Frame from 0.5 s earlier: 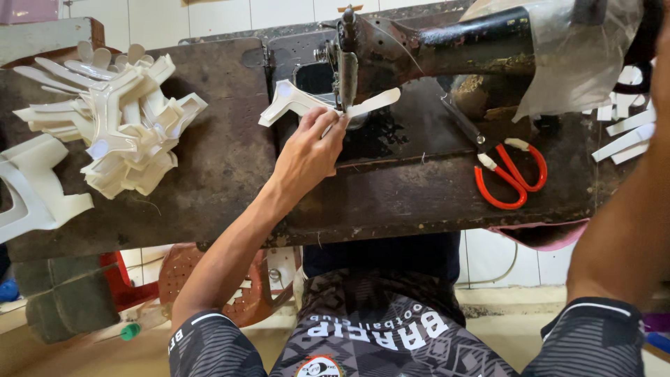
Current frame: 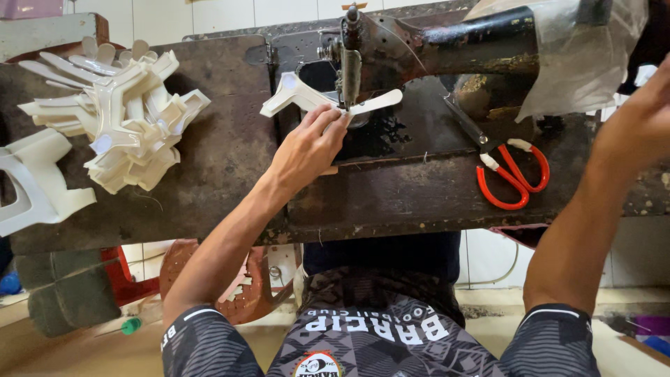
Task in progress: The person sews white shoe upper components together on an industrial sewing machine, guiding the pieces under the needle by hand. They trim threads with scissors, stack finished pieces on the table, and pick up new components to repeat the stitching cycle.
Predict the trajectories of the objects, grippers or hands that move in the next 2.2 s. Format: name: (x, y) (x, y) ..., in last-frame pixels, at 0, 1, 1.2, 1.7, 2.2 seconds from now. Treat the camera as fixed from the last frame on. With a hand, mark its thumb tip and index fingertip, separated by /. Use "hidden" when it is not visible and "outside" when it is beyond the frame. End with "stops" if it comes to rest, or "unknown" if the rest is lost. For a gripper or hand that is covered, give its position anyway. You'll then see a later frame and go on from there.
white Y-shaped shoe upper piece: (314, 99) (318, 84) stops
left hand: (342, 135)/(346, 115) (333, 125)/(337, 111) (336, 124)/(334, 112) (336, 123)/(334, 117) (331, 127)/(331, 118)
right hand: (614, 52)/(622, 48) (376, 111)/(372, 106) (378, 110)/(374, 103) (377, 108)/(373, 100) (379, 104)/(405, 110)

